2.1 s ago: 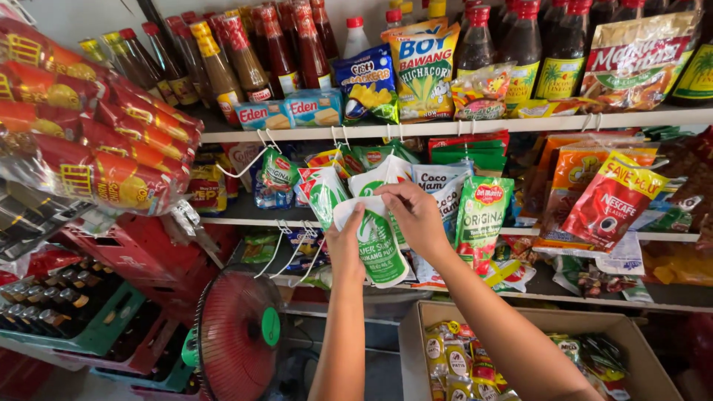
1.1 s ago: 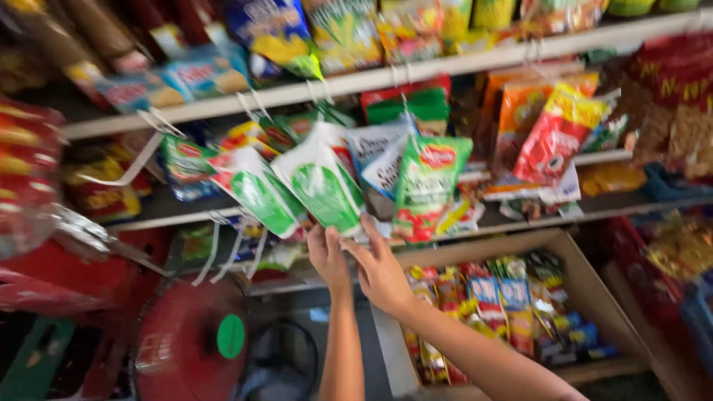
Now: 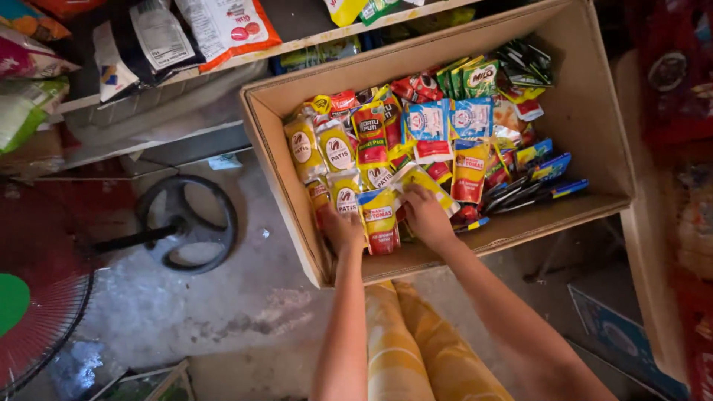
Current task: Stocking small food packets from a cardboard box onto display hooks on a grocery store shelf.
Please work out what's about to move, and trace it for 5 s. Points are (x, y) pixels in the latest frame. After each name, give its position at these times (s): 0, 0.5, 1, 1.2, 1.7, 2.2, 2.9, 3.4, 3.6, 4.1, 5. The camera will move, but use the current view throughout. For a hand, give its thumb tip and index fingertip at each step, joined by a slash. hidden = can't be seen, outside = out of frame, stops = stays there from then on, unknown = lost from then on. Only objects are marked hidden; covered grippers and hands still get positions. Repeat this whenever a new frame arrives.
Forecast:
yellow and silver patis pouch: (346, 197) (374, 202) (376, 213) (382, 230) (549, 248) outside hidden hidden hidden hidden hidden
left hand: (352, 214)/(333, 197) (392, 222)/(378, 206) (384, 233)/(379, 217) (371, 241)/(362, 228) (591, 263)/(589, 229) outside unknown
right hand: (405, 205)/(402, 196) (398, 208)/(409, 182) (394, 217)/(399, 196) (398, 232)/(409, 196) (624, 219)/(612, 179) unknown

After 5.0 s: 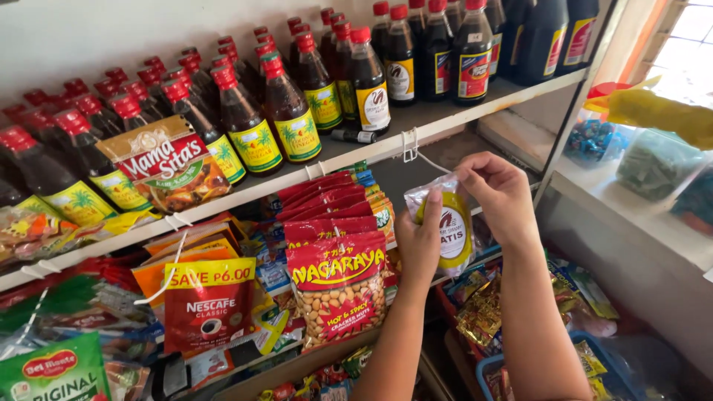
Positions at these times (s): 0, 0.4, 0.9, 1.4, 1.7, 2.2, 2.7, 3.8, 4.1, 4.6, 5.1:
yellow and silver patis pouch: (443, 227) (432, 219) (414, 188) hidden hidden hidden hidden (429, 201) (429, 201) (429, 201) hidden
yellow and silver patis pouch: hidden hidden hidden hidden hidden (303, 398) outside (486, 242) (487, 232) (465, 224) (435, 207)
left hand: (435, 194)/(446, 199) (420, 196)/(425, 194) (419, 253)/(419, 250) (326, 345)/(324, 336) outside outside outside/(285, 392) (478, 213)/(469, 211) (474, 202)/(466, 197) (450, 208)/(442, 198) (463, 269)/(459, 263)
right hand: (462, 173)/(460, 172) (447, 169)/(443, 168) (416, 184)/(416, 180) (331, 343)/(327, 341) outside outside/(309, 390) outside/(299, 388) (495, 191)/(492, 186) (489, 179)/(484, 177) (472, 196)/(473, 184) (454, 218)/(449, 221)

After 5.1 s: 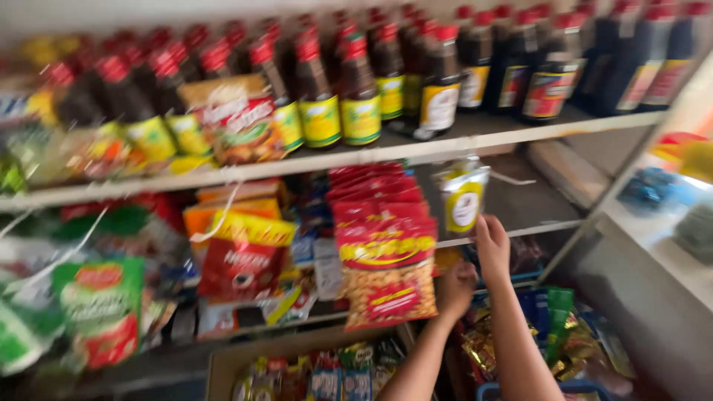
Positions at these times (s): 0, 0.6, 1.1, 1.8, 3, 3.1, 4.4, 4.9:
yellow and silver patis pouch: (260, 357) (260, 357) (260, 357) (265, 375) (490, 310) (511, 274) (484, 227) (476, 220)
left hand: (474, 273)/(471, 267) (348, 322)/(344, 306) (253, 377)/(249, 364) (259, 383)/(253, 382) (497, 329)/(503, 310) (520, 300)/(517, 278) (482, 237)/(482, 228) (436, 269)/(436, 264)
right hand: (477, 219)/(471, 222) (354, 313)/(349, 312) (259, 369)/(255, 367) (274, 386)/(272, 381) (512, 284)/(509, 278) (532, 237)/(533, 233) (499, 235)/(501, 226) (468, 254)/(463, 255)

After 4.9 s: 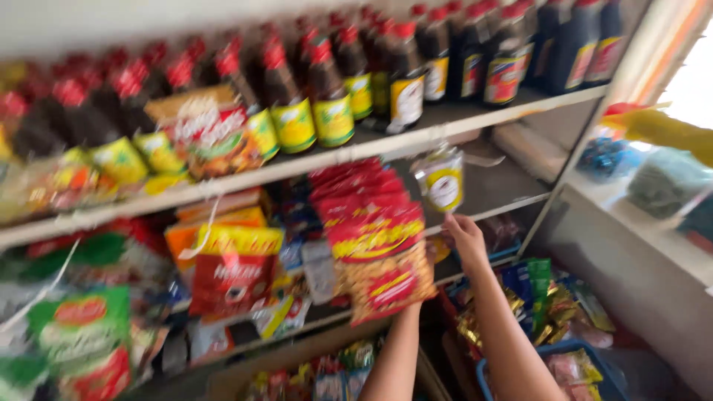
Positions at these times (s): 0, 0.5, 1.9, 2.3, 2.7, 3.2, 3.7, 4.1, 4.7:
yellow and silver patis pouch: hidden (281, 400) (273, 400) (341, 380) (464, 322) (516, 223) (523, 226) (507, 228) (468, 198)
left hand: (422, 238)/(422, 233) (328, 343)/(325, 336) outside/(282, 397) (345, 370)/(350, 359) (473, 337)/(474, 326) (536, 262)/(526, 243) (540, 261)/(528, 237) (513, 251)/(511, 242) (473, 260)/(467, 249)
right hand: (449, 217)/(446, 219) (333, 335)/(330, 334) outside (360, 347)/(357, 345) (473, 279)/(471, 277) (532, 182)/(530, 174) (543, 173)/(531, 173) (529, 190)/(521, 179) (484, 175)/(488, 177)

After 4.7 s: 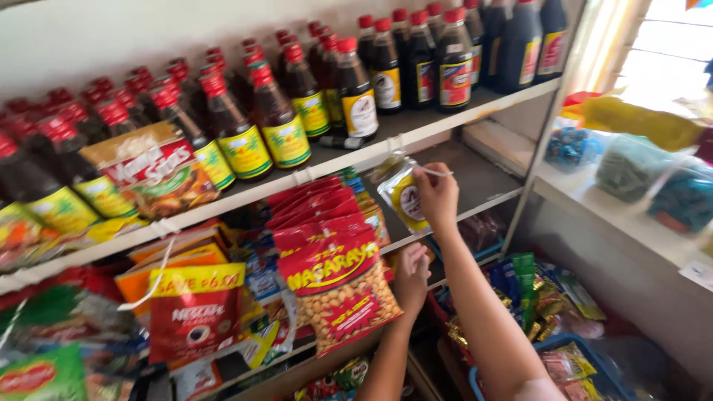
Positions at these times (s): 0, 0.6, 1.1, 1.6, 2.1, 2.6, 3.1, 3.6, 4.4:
yellow and silver patis pouch: (408, 196) (395, 187) stops
yellow and silver patis pouch: outside outside outside outside outside outside outside (442, 281) (434, 229)
left hand: (420, 256)/(416, 246) (366, 319)/(360, 312) (231, 386)/(236, 373) outside outside outside (337, 396)/(335, 384) (443, 308)/(440, 288) (433, 250)/(432, 238)
right hand: (415, 171)/(420, 174) (372, 308)/(373, 300) (243, 387)/(240, 376) outside outside outside (354, 364)/(351, 360) (455, 233)/(450, 227) (444, 171)/(432, 167)

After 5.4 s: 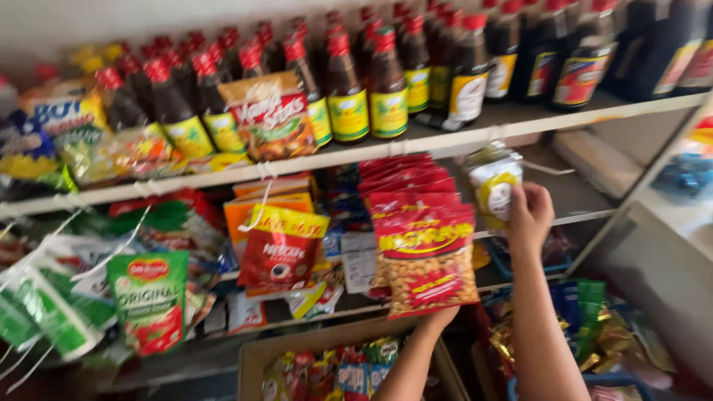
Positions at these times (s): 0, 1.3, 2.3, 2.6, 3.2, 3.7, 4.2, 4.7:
yellow and silver patis pouch: (498, 193) hidden (481, 210) (481, 210) (481, 210) (481, 210) (481, 210) hidden
yellow and silver patis pouch: hidden (256, 378) (305, 399) (383, 390) (518, 280) (524, 255) (523, 253) (495, 225)
left hand: (462, 280)/(453, 261) (255, 378)/(245, 371) (293, 391)/(295, 379) (370, 385)/(374, 375) (513, 302)/(518, 309) (512, 252)/(526, 251) (507, 247)/(516, 239) (502, 238)/(499, 227)
right hand: (516, 191)/(516, 193) (269, 382)/(265, 378) (314, 381)/(311, 381) (390, 366)/(386, 364) (548, 273)/(543, 261) (558, 218)/(552, 210) (563, 222)/(549, 216) (520, 211)/(522, 210)

